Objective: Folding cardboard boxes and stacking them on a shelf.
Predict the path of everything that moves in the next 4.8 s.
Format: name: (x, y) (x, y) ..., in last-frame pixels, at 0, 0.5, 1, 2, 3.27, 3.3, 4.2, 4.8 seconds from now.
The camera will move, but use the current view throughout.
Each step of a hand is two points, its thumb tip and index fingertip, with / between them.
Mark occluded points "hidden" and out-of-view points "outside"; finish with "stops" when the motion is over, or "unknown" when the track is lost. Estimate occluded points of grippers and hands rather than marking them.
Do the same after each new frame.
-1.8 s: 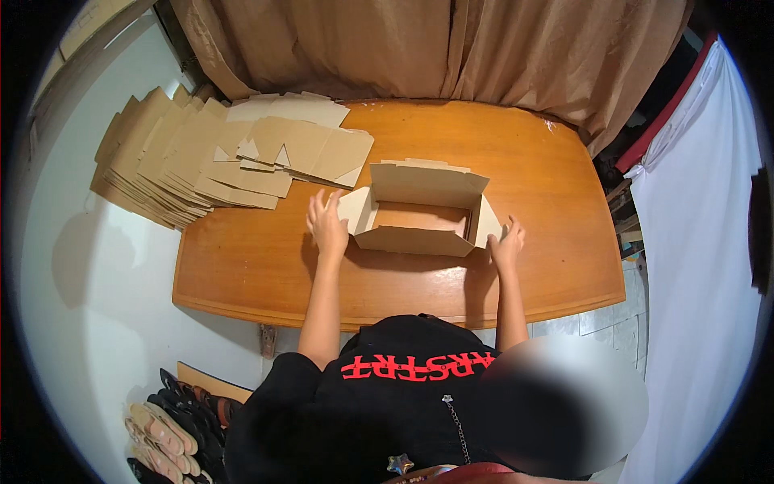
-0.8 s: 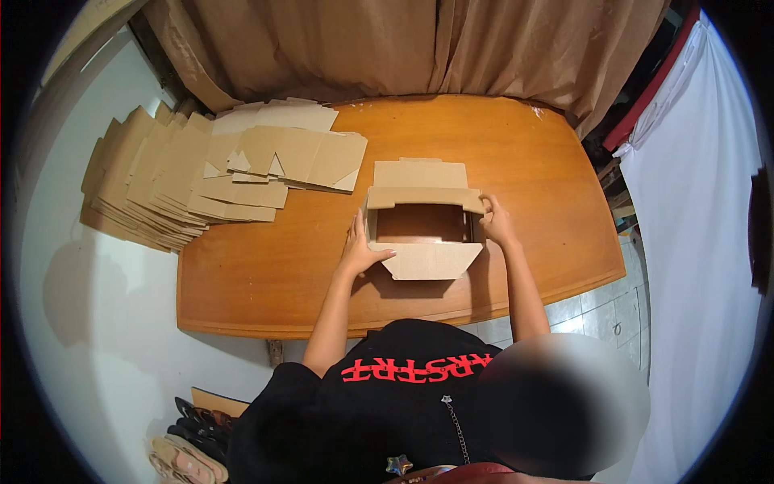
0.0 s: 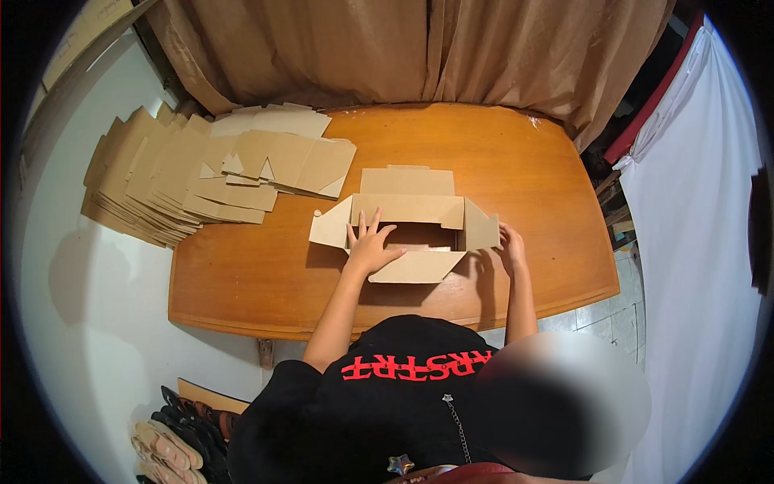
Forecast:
left hand: (403, 255)/(393, 230) (407, 253)/(390, 222) (407, 254)/(391, 224) (408, 254)/(394, 226) (385, 246)/(376, 230) (386, 245)/(376, 230) (376, 253)/(363, 224) (377, 229)/(353, 210)
right hand: (502, 224)/(490, 225) (436, 220)/(459, 197) (430, 238)/(459, 200) (427, 242)/(463, 202) (427, 223)/(446, 193) (427, 223)/(446, 193) (438, 206)/(450, 195) (433, 228)/(451, 198)

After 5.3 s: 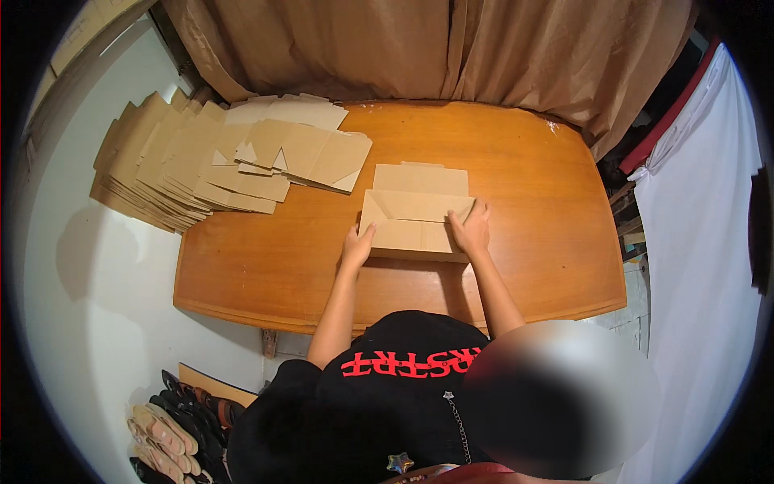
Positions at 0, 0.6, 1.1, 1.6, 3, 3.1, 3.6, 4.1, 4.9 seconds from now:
brown cardboard box: (418, 220) (406, 176) (384, 208) (407, 216) (405, 223) (406, 224) (410, 221) (411, 222) (380, 249)
left hand: (377, 227)/(360, 223) (404, 214)/(366, 180) (433, 261)/(444, 244) (363, 230)/(346, 213) (376, 239)/(346, 216) (379, 240)/(347, 216) (380, 240)/(356, 224) (382, 240)/(361, 228) (390, 279)/(364, 265)
right hand: (450, 216)/(478, 198) (465, 201)/(478, 191) (445, 205)/(457, 208) (453, 226)/(460, 218) (459, 231)/(465, 209) (447, 240)/(459, 214) (439, 243)/(450, 233) (439, 257)/(447, 244) (421, 265)/(419, 253)

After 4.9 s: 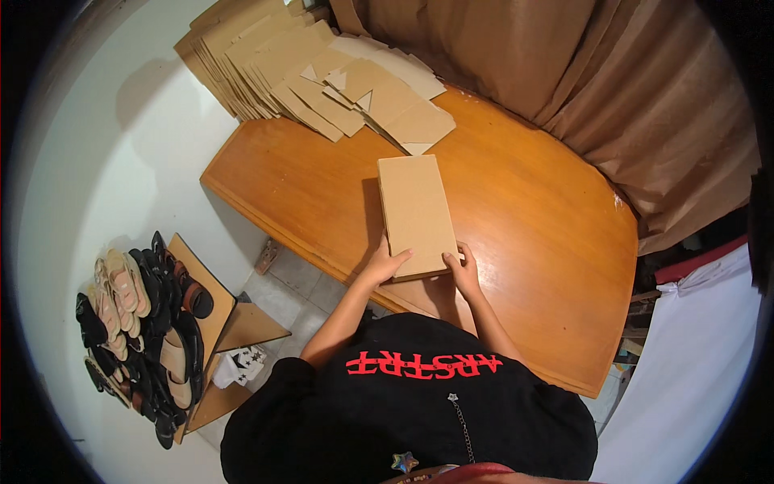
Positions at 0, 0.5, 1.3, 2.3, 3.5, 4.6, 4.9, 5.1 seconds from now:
brown cardboard box: (417, 218) (432, 188) (588, 248) (635, 220) stops
left hand: (410, 253)/(392, 229) (402, 230)/(396, 192) (563, 282)/(556, 255) (564, 265)/(575, 241) (467, 229)/(469, 212) (404, 147)/(402, 147) (395, 135)/(391, 131) (401, 143)/(398, 135)
right hand: (444, 255)/(447, 243) (440, 243)/(458, 233) (552, 282)/(592, 288) (616, 243)/(643, 245) (517, 236)/(542, 228) (420, 151)/(423, 153) (422, 167)/(431, 167) (431, 170)/(456, 167)

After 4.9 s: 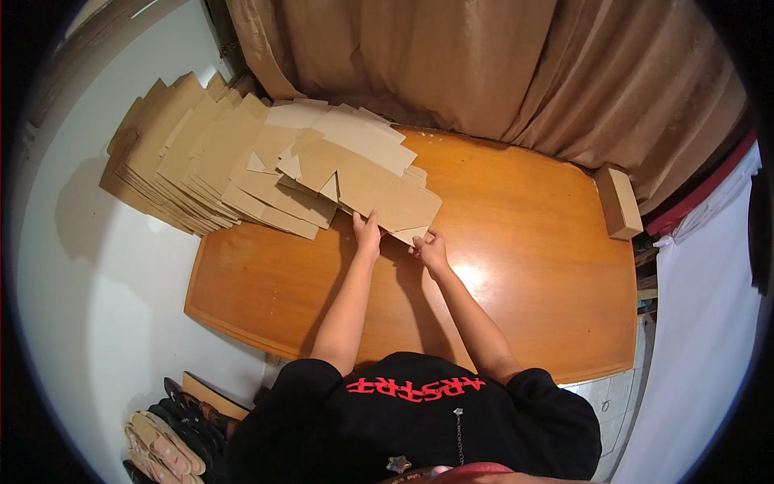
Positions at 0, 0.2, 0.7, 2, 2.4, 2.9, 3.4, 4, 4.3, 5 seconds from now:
brown cardboard box: (365, 188) (370, 187) (488, 213) (491, 284) (490, 280) (488, 279) (495, 288) (492, 295) (494, 299) (486, 298)
left hand: (373, 210)/(366, 205) (383, 220)/(376, 210) (456, 267)/(453, 242) (424, 274)/(443, 234) (416, 276)/(445, 235) (427, 270)/(433, 242) (451, 298)/(443, 265) (458, 338)/(448, 272) (455, 341)/(460, 286) (456, 341)/(456, 285)
right hand: (412, 236)/(419, 229) (424, 239)/(447, 224) (511, 221)/(550, 204) (553, 287)/(552, 274) (535, 282)/(548, 269) (532, 282)/(539, 250) (534, 288)/(535, 267) (542, 291)/(547, 279) (566, 284)/(550, 284) (507, 292)/(531, 267)

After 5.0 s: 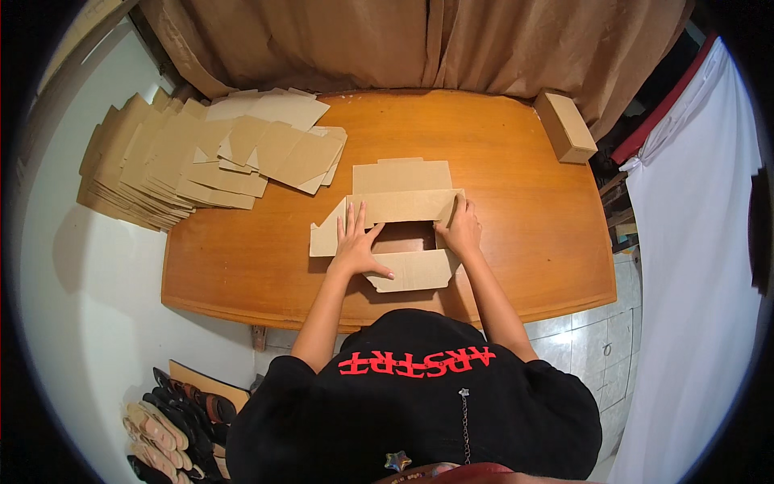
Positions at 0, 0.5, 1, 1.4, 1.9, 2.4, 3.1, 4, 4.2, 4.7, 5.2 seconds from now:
brown cardboard box: (404, 230) (403, 227) (403, 225) (403, 227) (404, 224) (404, 220) (404, 219) (384, 197) (391, 199) (397, 199) (401, 195)
left hand: (388, 281)/(381, 225) (378, 253)/(362, 223) (381, 248)/(369, 224) (387, 257)/(376, 235) (381, 284)/(378, 247) (375, 225)/(351, 205) (364, 234)/(351, 225) (431, 258)/(441, 248) (407, 251)/(398, 234) (373, 213)/(344, 191) (375, 213)/(355, 201)
right hand: (439, 227)/(460, 197) (435, 225)/(464, 194) (430, 225)/(455, 187) (430, 221)/(455, 187) (428, 219)/(458, 188) (437, 212)/(457, 188) (440, 211)/(463, 192) (431, 199)/(452, 194) (448, 203)/(459, 198) (428, 219)/(451, 188) (427, 227)/(436, 207)

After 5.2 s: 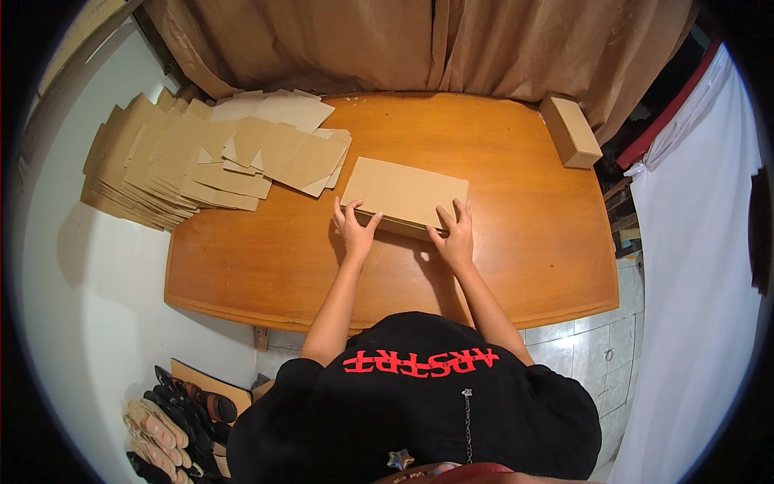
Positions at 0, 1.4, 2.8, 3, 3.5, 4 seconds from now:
brown cardboard box: (405, 198) (591, 125) (586, 115) stops
left hand: (378, 215)/(358, 203) (548, 201)/(547, 174) (399, 218)/(383, 207) (368, 216)/(348, 210) (316, 190)/(317, 193) (294, 172)/(289, 175)
right hand: (430, 231)/(440, 210) (585, 154)/(621, 149) (434, 221)/(447, 198) (402, 230)/(411, 206) (374, 229)/(380, 210) (384, 231)/(389, 213)

